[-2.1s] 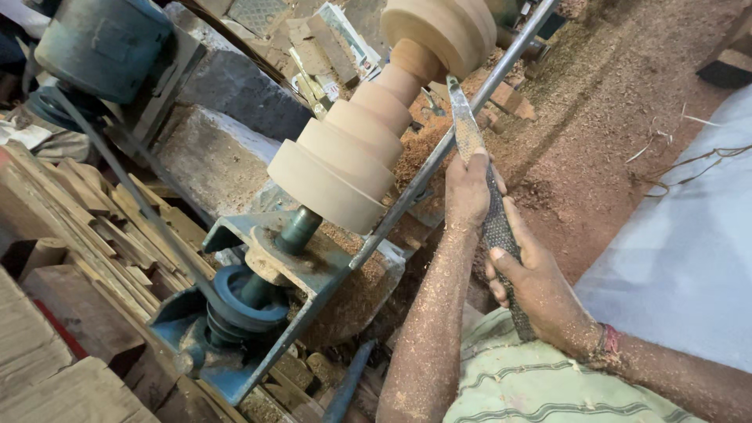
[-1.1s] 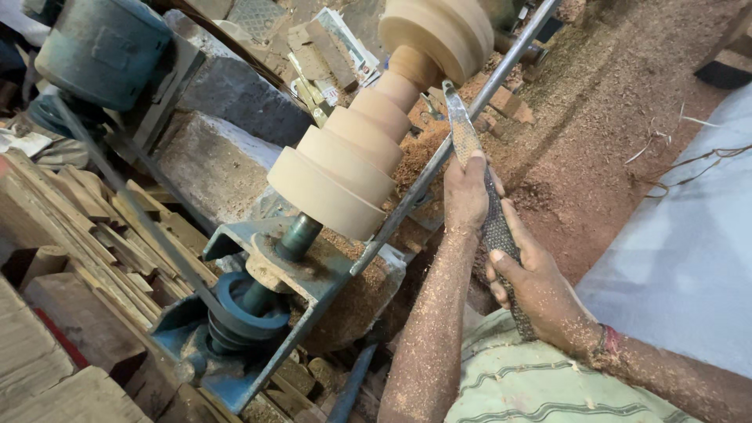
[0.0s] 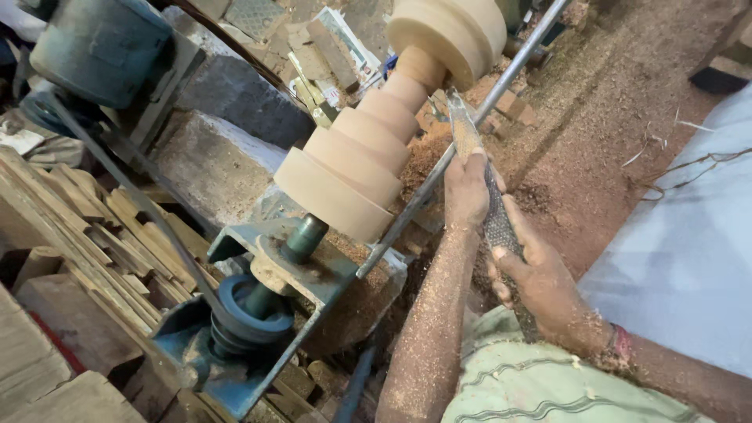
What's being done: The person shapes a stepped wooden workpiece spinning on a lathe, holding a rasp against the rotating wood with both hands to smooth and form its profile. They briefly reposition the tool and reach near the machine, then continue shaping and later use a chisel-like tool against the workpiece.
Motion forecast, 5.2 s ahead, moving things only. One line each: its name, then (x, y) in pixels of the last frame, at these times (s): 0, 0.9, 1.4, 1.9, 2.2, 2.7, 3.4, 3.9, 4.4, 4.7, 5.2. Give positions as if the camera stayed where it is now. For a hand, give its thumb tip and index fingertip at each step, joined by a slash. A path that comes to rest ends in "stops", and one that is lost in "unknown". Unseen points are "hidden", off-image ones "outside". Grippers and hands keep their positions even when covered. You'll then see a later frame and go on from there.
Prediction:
tapered rasp chisel with black textured grip: (492, 211) (526, 198) (544, 192) (534, 193) (534, 191) (531, 195) (510, 202) (498, 211) (499, 209) stops
left hand: (478, 151)/(489, 161) (504, 148)/(511, 154) (506, 142)/(516, 147) (506, 145)/(514, 152) (507, 144)/(516, 151) (502, 143)/(510, 153) (491, 147)/(500, 157) (482, 152)/(492, 160) (481, 147)/(491, 158) (484, 144)/(492, 151) (488, 150)/(500, 163)
right hand: (493, 254)/(507, 198) (543, 241)/(541, 189) (570, 231)/(555, 177) (554, 237)/(545, 183) (553, 236)/(545, 179) (543, 239)/(540, 186) (518, 248)/(522, 195) (500, 254)/(511, 199) (502, 254)/(512, 199) (503, 246)/(512, 191) (510, 256)/(516, 201)

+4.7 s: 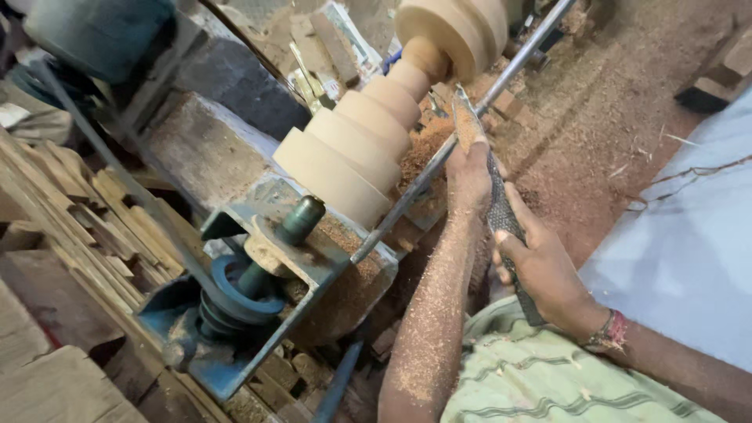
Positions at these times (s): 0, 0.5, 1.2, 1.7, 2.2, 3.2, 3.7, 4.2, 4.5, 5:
tapered rasp chisel with black textured grip: (496, 202) (497, 202) (478, 206) (480, 205) (494, 182) (514, 187) (544, 206) (579, 205) (563, 180) (596, 218)
left hand: (481, 138)/(488, 146) (484, 145)/(495, 158) (471, 146)/(480, 157) (469, 146)/(480, 157) (480, 131)/(486, 142) (495, 130)/(506, 142) (540, 197)/(548, 204) (559, 194)/(567, 201) (535, 155)/(541, 157) (536, 241)/(537, 244)
right hand: (496, 236)/(506, 184) (501, 247)/(510, 194) (476, 246)/(494, 197) (478, 241)/(494, 195) (494, 226)/(506, 185) (519, 230)/(530, 178) (599, 269)/(595, 227) (644, 247)/(622, 215) (633, 232)/(606, 186) (662, 265)/(635, 219)

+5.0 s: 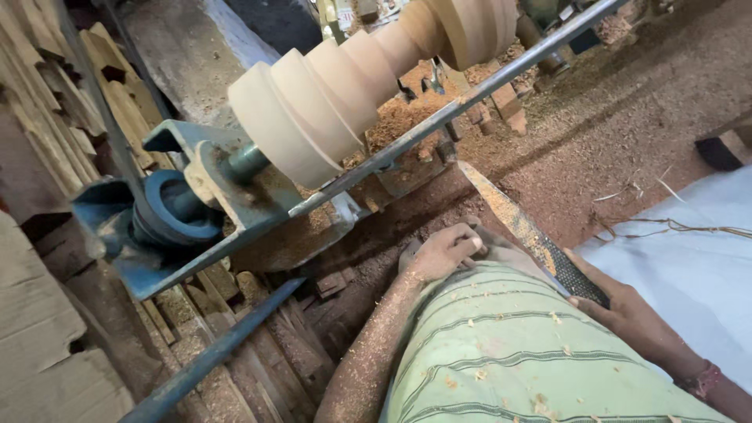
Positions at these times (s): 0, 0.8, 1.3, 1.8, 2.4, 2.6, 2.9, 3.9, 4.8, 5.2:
tapered rasp chisel with black textured grip: (537, 241) (572, 231) (544, 79) (535, 53) (537, 48) (534, 67) stops
long flat steel chisel: hidden hidden hidden hidden hidden hidden hidden (559, 194) (508, 173) (502, 160)
left hand: (475, 243)/(477, 246) (451, 253)/(450, 251) (408, 266)/(405, 269) (401, 285)/(400, 288) (397, 276)/(396, 282) (395, 273)/(395, 280) (393, 278)/(393, 285) (477, 223)/(475, 218) (469, 104)/(484, 115) (466, 87)/(485, 101)
right hand: (570, 302)/(571, 253) (586, 278)/(590, 266) (549, 118)/(556, 95) (534, 70)/(533, 52) (528, 105)/(532, 78) (509, 117)/(511, 105) (495, 114)/(498, 110) (592, 256)/(594, 266) (542, 262)/(552, 206) (532, 251)/(545, 196)

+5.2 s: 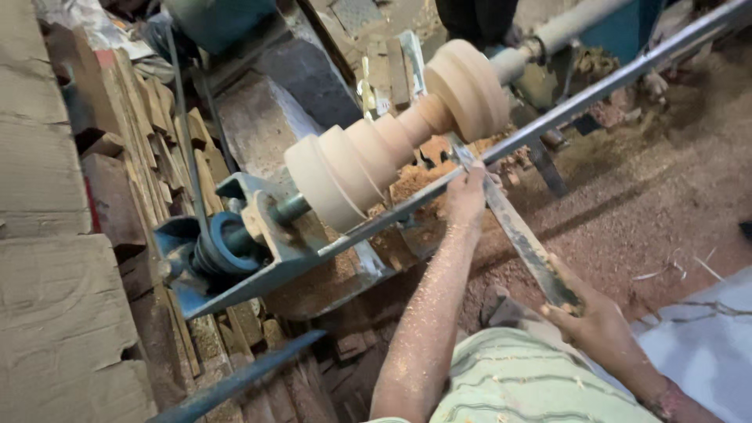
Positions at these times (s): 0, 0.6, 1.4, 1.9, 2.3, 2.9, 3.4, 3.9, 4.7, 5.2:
long flat steel chisel: (512, 226) (529, 216) (507, 234) (521, 229) (524, 219) (518, 232) (509, 235) (502, 240) (520, 231) (524, 222)
right hand: (546, 315)/(557, 262) (574, 293)/(576, 237) (523, 319)/(543, 265) (557, 311)/(560, 251) (581, 299)/(574, 242) (553, 321)/(564, 267) (533, 324)/(552, 275) (512, 322)/(536, 271) (554, 315)/(563, 254) (571, 303)/(573, 242)

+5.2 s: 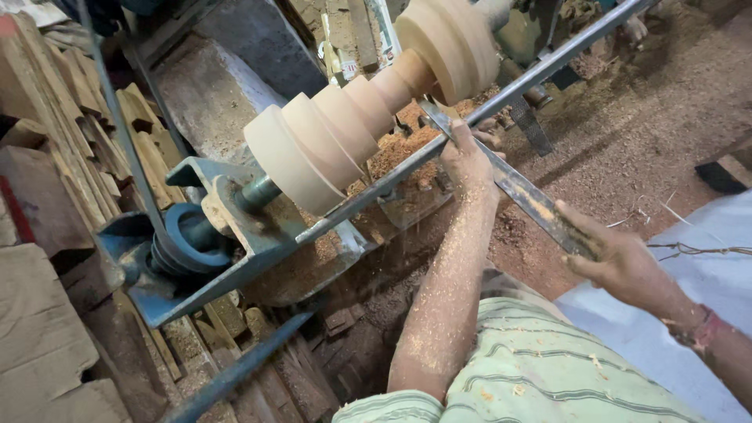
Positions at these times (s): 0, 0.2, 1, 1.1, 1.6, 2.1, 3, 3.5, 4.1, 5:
long flat steel chisel: (512, 183) (510, 188) (494, 205) (491, 204) (500, 197) (512, 189) (506, 193) (500, 197) (495, 201) (484, 205)
left hand: (455, 120)/(483, 125) (457, 125)/(479, 132) (460, 122)/(481, 145) (459, 123)/(480, 143) (460, 127)/(479, 142) (459, 123)/(486, 139) (457, 124)/(480, 141) (459, 124)/(480, 146) stops
right hand: (563, 262)/(562, 200) (554, 272)/(559, 216) (515, 289)/(532, 231) (507, 284)/(524, 225) (530, 289)/(544, 231) (566, 274)/(561, 212) (551, 276)/(554, 217) (536, 282)/(543, 219) (520, 289)/(538, 236) (500, 292)/(521, 233)

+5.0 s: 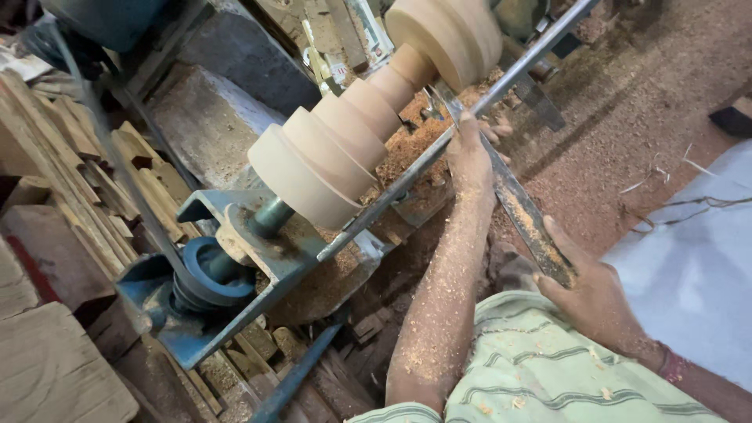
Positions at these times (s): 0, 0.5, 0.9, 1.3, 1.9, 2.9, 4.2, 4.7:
long flat steel chisel: (506, 190) (524, 181) (530, 172) (533, 168) (532, 164) (522, 179) (509, 187) (521, 178)
right hand: (538, 279)/(551, 214) (585, 272)/(580, 208) (600, 261)/(592, 196) (617, 254)/(603, 195) (605, 236)/(588, 175) (578, 265)/(577, 206) (543, 278)/(557, 216) (573, 264)/(570, 197)

